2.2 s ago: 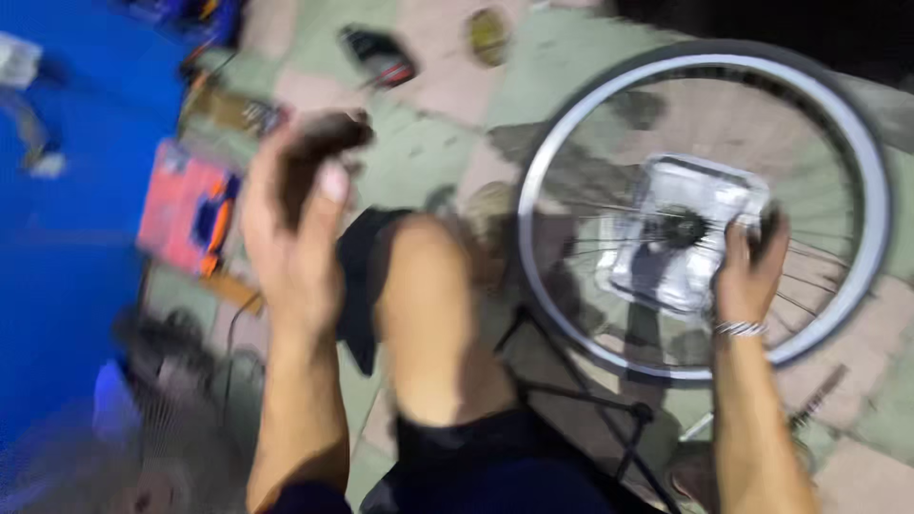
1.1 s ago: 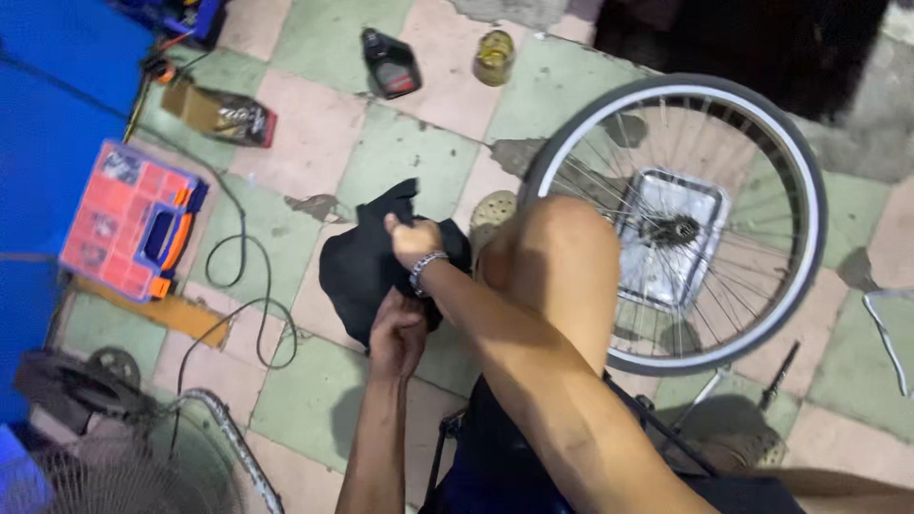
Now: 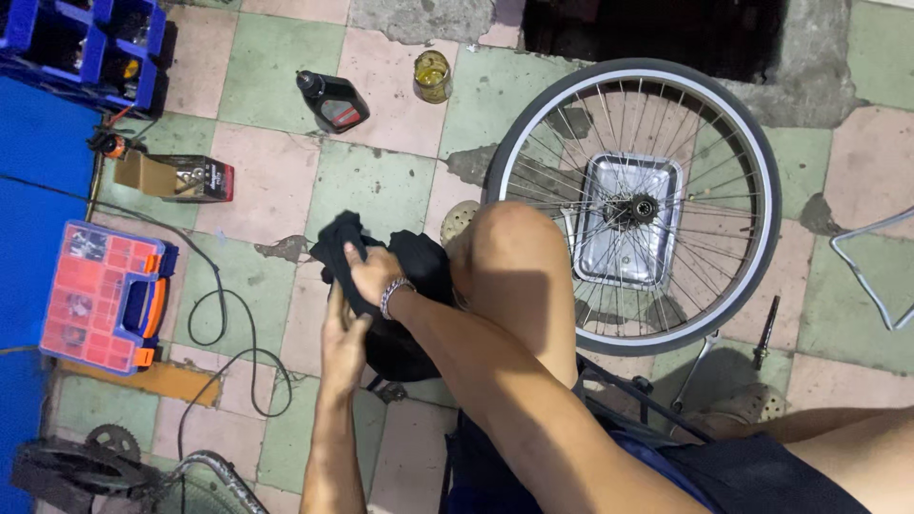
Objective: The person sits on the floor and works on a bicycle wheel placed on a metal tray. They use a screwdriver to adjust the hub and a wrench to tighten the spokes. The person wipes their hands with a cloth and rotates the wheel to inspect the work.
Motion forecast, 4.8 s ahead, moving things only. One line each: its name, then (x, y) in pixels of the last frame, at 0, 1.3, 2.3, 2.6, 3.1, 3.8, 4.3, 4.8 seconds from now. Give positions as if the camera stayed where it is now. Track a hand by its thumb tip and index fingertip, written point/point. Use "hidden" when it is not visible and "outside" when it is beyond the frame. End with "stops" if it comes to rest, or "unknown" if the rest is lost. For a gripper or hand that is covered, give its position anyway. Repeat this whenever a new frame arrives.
black cloth: (383, 293) (367, 263) (330, 253) stops
yellow-handled screwdriver: hidden hidden hidden outside outside (585, 10) (732, 168) (730, 212)
left hand: (370, 302)/(343, 266) (377, 291)/(367, 285) outside outside outside outside (769, 163)/(743, 156) (734, 221)/(720, 164)
right hand: (341, 236)/(358, 259) (372, 210)/(398, 235) outside outside outside (759, 205)/(747, 198) outside/(913, 296) (707, 212)/(710, 215)

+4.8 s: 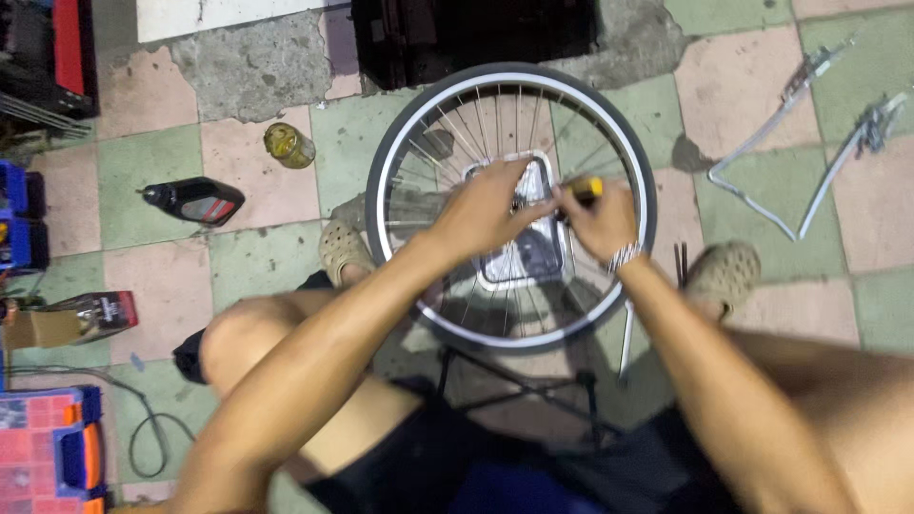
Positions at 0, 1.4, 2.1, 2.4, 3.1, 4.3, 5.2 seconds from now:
yellow-handled screwdriver: (580, 190) (577, 233) (567, 225) (565, 226) stops
left hand: (553, 207)/(529, 156) (536, 309)/(528, 301) (539, 316)/(539, 299) (537, 322)/(540, 297) (538, 330)/(541, 301) (530, 336)/(537, 306) (530, 332)/(537, 306)
right hand: (558, 196)/(565, 197) (560, 224)/(559, 226) (550, 220)/(553, 218) stops

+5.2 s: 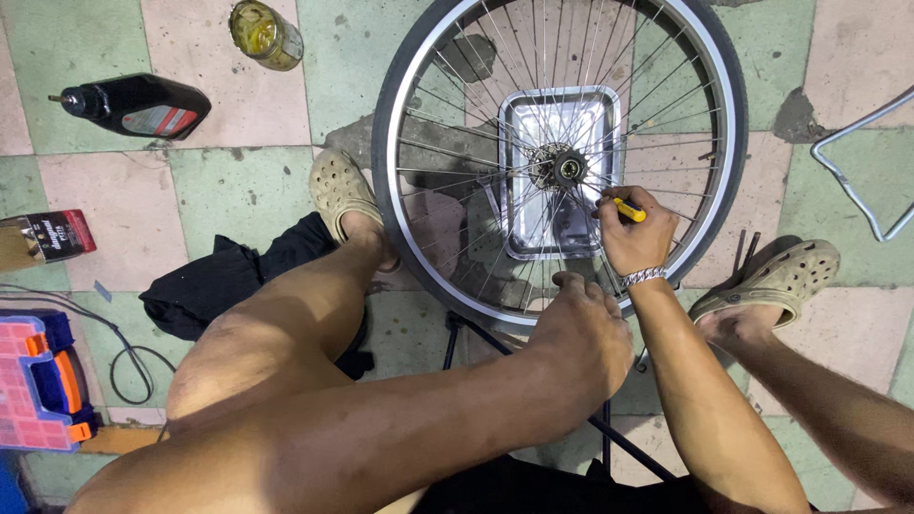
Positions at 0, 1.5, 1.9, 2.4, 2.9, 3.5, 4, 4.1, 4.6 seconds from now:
yellow-handled screwdriver: (624, 208) (621, 202) (625, 202) (619, 203) (619, 204) (707, 263) (703, 286) (711, 288) (663, 251)
left hand: (582, 367)/(592, 328) (589, 371)/(598, 340) (586, 375)/(598, 339) (590, 374)/(602, 335) (583, 375)/(599, 336) (391, 180)/(368, 183) (371, 169)/(352, 192) (371, 168)/(355, 197) (371, 124)/(345, 150)
right hand: (609, 198)/(610, 193) (607, 191)/(606, 187) (610, 190)/(611, 187) (604, 194)/(605, 190) (605, 194)/(607, 190) (698, 239)/(725, 238) (694, 258)/(725, 273) (699, 261)/(727, 274) (648, 252)/(669, 212)

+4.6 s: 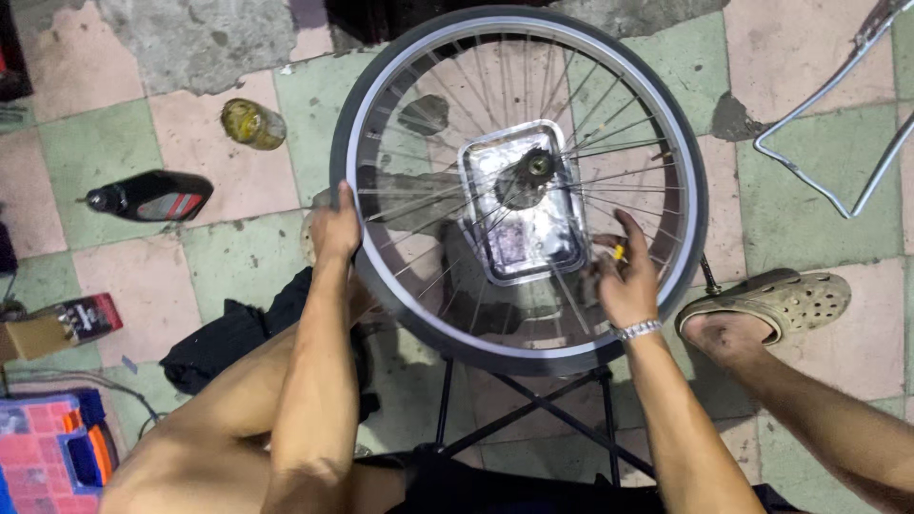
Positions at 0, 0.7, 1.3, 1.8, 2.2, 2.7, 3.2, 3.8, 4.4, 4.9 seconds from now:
bicycle wheel: (523, 186) (565, 197) (529, 192) (514, 221) (510, 229) (518, 217) (524, 216) (525, 210) (530, 209) (533, 207)
yellow-handled screwdriver: (620, 253) (642, 382) (668, 265) (651, 239) (598, 218) hidden hidden hidden hidden hidden
left hand: (345, 180)/(329, 206) (420, 132)/(434, 171) (365, 201)/(354, 237) (349, 251)/(346, 283) (345, 259)/(347, 283) (351, 255)/(356, 282) (354, 250)/(352, 285) (358, 244)/(356, 277) (364, 243)/(359, 277) (364, 242)/(352, 281)
right hand: (607, 256)/(618, 216) (640, 347)/(659, 308) (649, 244)/(658, 243) (617, 249)/(625, 246) (570, 237)/(578, 234) (526, 217)/(532, 213) (548, 204)/(561, 206) (536, 211)/(542, 209) (553, 195)/(556, 201) (556, 185)/(565, 184)

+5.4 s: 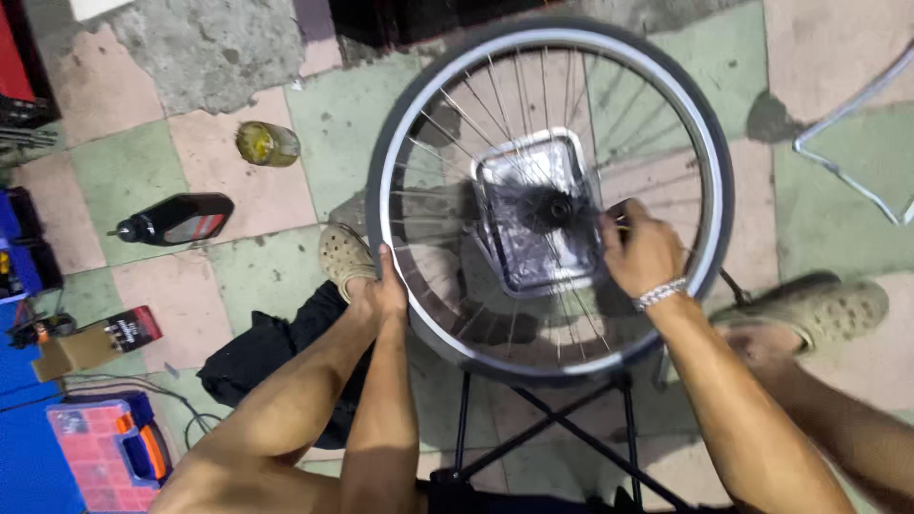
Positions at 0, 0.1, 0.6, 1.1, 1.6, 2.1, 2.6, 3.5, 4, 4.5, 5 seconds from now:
bicycle wheel: (551, 206) (548, 205) (538, 197) (535, 202) (546, 199) (545, 199) (551, 202) (554, 206) (569, 207) (819, 269) (911, 228)
yellow-handled screwdriver: (623, 226) (685, 247) (745, 331) (783, 321) stops
silver wrench: (661, 368) (661, 368) (661, 368) (675, 350) (631, 231) (569, 223) (585, 234) (567, 240) (666, 223) outside hidden
left hand: (380, 244)/(365, 277) (380, 242)/(371, 276) (373, 231)/(380, 266) (371, 234)/(378, 261) (379, 224)/(382, 259) (379, 223)/(384, 256) (382, 227)/(391, 249) (389, 230)/(358, 265) (404, 201)/(390, 222) outside/(817, 220) (699, 184)/(689, 195)
right hand: (597, 219)/(611, 217) (672, 218)/(668, 222) (735, 315)/(743, 324) (648, 367)/(666, 361) (637, 264)/(629, 271) (573, 246)/(568, 259) (569, 248)/(562, 259) (563, 245)/(561, 257) (648, 259)/(649, 287) (864, 360)/outside outside

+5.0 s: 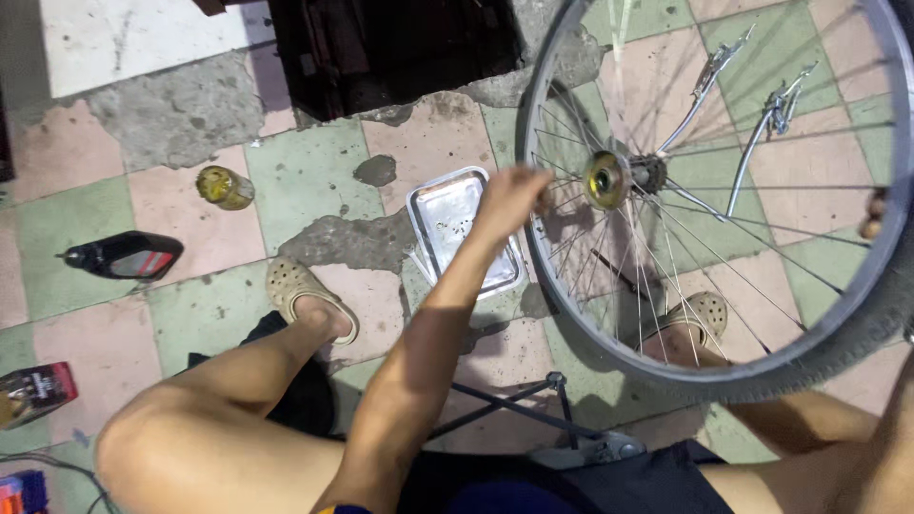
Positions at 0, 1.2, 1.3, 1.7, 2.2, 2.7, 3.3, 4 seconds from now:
bicycle wheel: (671, 178) (690, 200) (699, 202) (703, 212) (684, 207) (676, 189) (503, 197) (454, 241)
left hand: (553, 172)/(552, 187) (486, 282)/(488, 292) (489, 289)/(491, 295) (522, 319)/(517, 325) (550, 322)/(543, 320) (708, 314)/(650, 189) (407, 256)/(409, 229) (308, 320)/(306, 288)
right hand: (781, 217)/(773, 235) (620, 337)/(632, 359) (621, 336)/(633, 359) (628, 337)/(637, 363) (643, 323)/(647, 353) (748, 168)/(708, 194) (580, 297)/(569, 311) (575, 307)/(565, 330)

